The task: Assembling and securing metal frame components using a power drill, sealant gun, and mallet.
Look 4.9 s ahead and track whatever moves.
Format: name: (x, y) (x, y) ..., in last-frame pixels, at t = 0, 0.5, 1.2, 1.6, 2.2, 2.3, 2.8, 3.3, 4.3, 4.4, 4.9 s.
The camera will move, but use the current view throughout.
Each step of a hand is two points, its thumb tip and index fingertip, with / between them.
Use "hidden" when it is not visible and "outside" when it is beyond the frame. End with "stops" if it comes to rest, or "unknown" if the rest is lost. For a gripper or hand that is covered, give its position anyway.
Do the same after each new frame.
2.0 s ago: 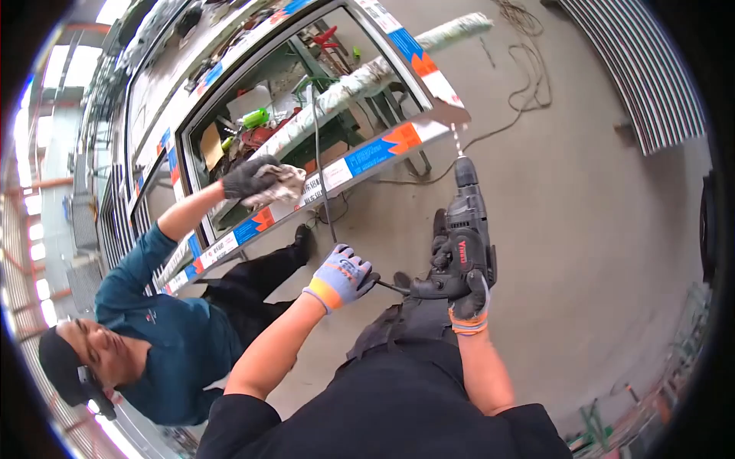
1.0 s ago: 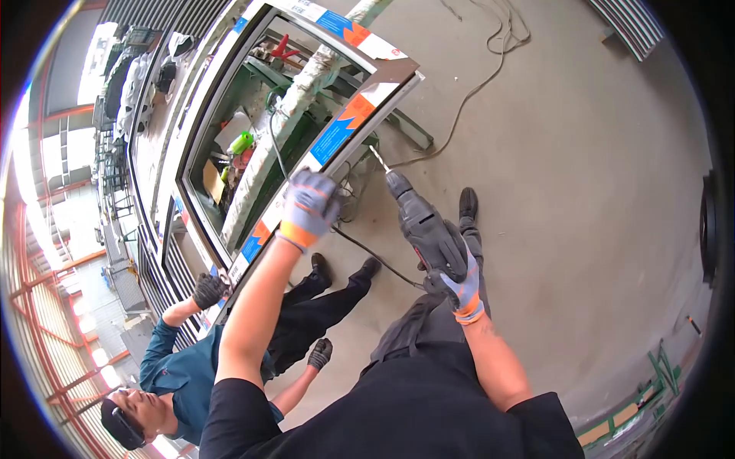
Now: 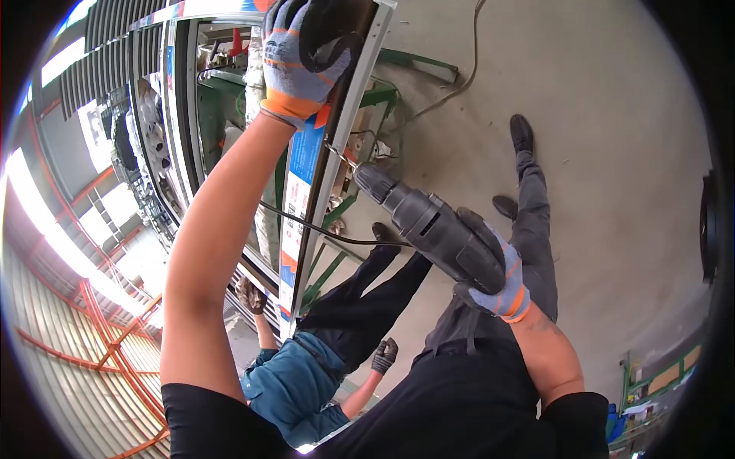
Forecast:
black corded power drill: (434, 229) (421, 216) (420, 215) (418, 215) (411, 213) stops
left hand: (353, 40)/outside (344, 38)/outside (352, 33)/outside (360, 32)/outside (347, 34)/outside (346, 38)/outside (347, 31)/outside (340, 32)/outside (348, 32)/outside stops
right hand: (463, 288)/(465, 214) (446, 278)/(444, 199) (442, 273)/(442, 194) (440, 272)/(441, 193) (440, 268)/(435, 201) (437, 272)/(434, 204) (437, 269)/(438, 199) (440, 269)/(440, 194) (441, 262)/(431, 212) (442, 259)/(432, 210) (442, 257)/(434, 209)

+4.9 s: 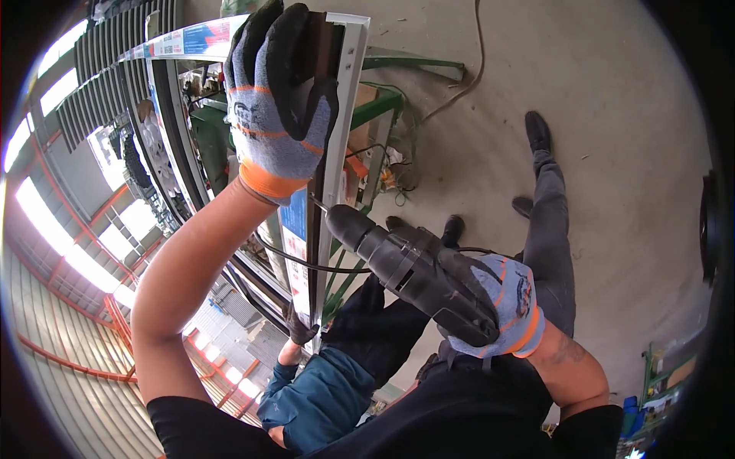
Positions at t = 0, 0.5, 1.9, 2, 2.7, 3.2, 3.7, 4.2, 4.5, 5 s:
black corded power drill: (416, 273) (414, 271) (408, 256) (408, 256) (411, 252) (408, 248) (425, 236) (451, 225) (458, 216) (461, 204)
left hand: (325, 69)/(315, 7) (326, 68)/(311, 4) (332, 61)/outside (332, 61)/outside (312, 70)/outside (308, 67)/outside (254, 237)/(230, 229) (292, 237)/(288, 231) stops
right hand: (451, 317)/(441, 274) (452, 314)/(447, 270) (439, 303)/(434, 256) (440, 303)/(434, 256) (449, 304)/(439, 253) (451, 284)/(436, 256) (464, 286)/(447, 233) (482, 279)/(470, 231) (485, 274)/(477, 223) (492, 270)/(485, 213)

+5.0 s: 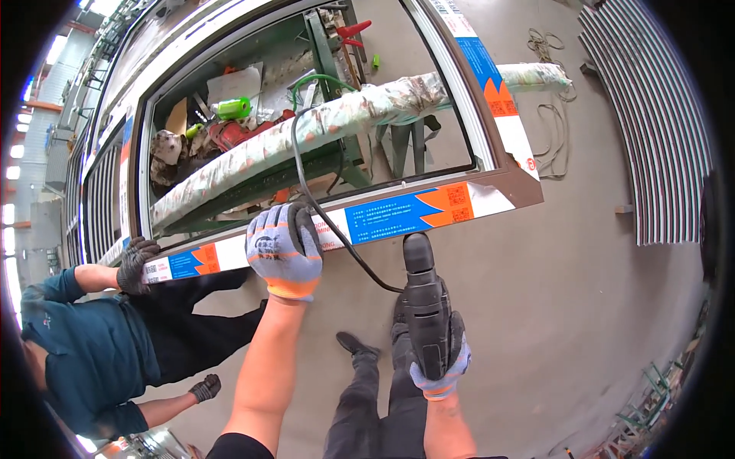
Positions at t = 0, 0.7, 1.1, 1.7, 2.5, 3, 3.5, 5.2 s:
black corded power drill: (427, 308) (412, 388) (266, 361) (252, 345) (244, 337) (236, 333) (237, 335) (182, 336)
left hand: (302, 217)/(296, 205) (288, 237)/(275, 215) (176, 243)/(169, 234) (171, 239)/(170, 233) (167, 240)/(166, 233) (168, 241)/(167, 235) (172, 243)/(167, 239) (172, 255)/(174, 250)
right hand: (412, 358)/(445, 323) (389, 409)/(417, 404) (278, 392)/(273, 379) (254, 375)/(261, 364) (246, 367)/(242, 358) (237, 362)/(234, 353) (235, 364)/(239, 352) (178, 337)/(181, 313)

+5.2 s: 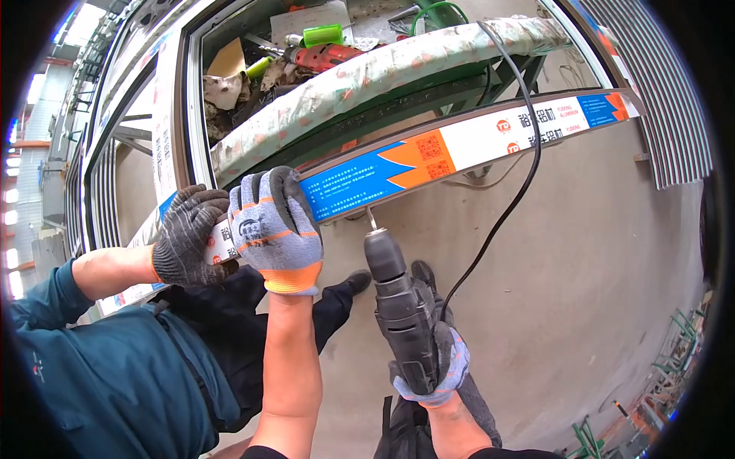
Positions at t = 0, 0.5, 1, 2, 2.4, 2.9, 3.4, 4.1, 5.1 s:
black corded power drill: (404, 312) (401, 311) (403, 306) (401, 301) (400, 293) (418, 337) (600, 348) hidden hidden
left hand: (292, 182)/(293, 177) (289, 182)/(291, 175) (292, 186)/(294, 174) (285, 178)/(288, 172) (289, 180)/(289, 170) (290, 169)/(277, 159) (271, 178)/(265, 166) unknown
right hand: (353, 329)/(432, 242) (339, 313)/(374, 271) (393, 353)/(431, 322) (398, 351)/(434, 313) (399, 346)/(432, 310) (419, 369)/(443, 357) (582, 404)/(600, 355) unknown

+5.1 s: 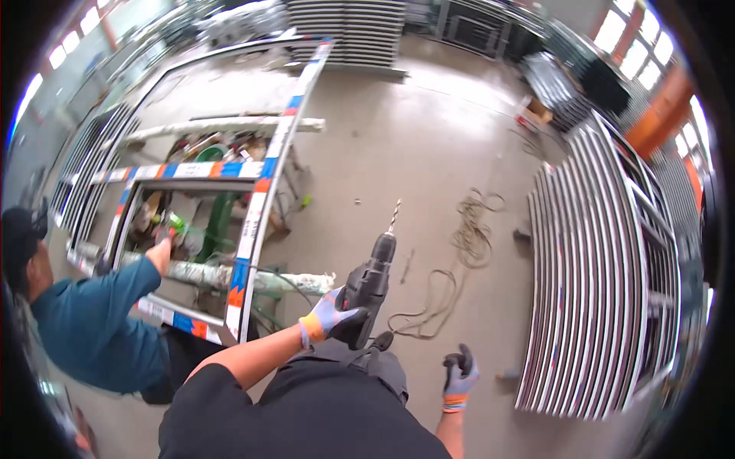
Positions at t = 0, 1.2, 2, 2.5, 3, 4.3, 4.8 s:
black corded power drill: (367, 289) (279, 176) (224, 224) (213, 239) (212, 255) hidden hidden
left hand: (366, 314)/(366, 296) (291, 179)/(281, 180) (215, 217)/(226, 228) (201, 236)/(213, 243) (205, 242)/(215, 265) (284, 123)/(275, 119) (301, 86)/(294, 82)
right hand: (452, 357)/(459, 345) (441, 170)/(443, 172) (282, 128)/(279, 121) (284, 127)/(282, 123) (285, 128)/(283, 125) (437, 139)/(438, 142) (440, 168)/(441, 173)

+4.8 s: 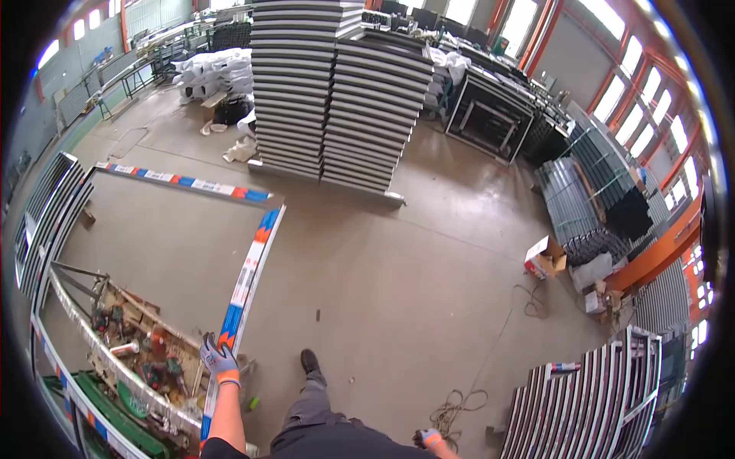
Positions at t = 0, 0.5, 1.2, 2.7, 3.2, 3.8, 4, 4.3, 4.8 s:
left hand: (222, 342)/(210, 333) (258, 235)/(250, 224) (222, 233)/(213, 236) (231, 221)/(217, 229) (210, 205)/(202, 217) (205, 200)/(201, 210) (210, 203)/(208, 214) stops
right hand: (417, 434)/(417, 435) (420, 393)/(418, 398) (434, 240)/(432, 243) (331, 160)/(332, 161) (288, 155)/(290, 156) (210, 160)/(214, 162) (163, 170)/(163, 172) (137, 194)/(132, 195) (141, 197)/(143, 197)

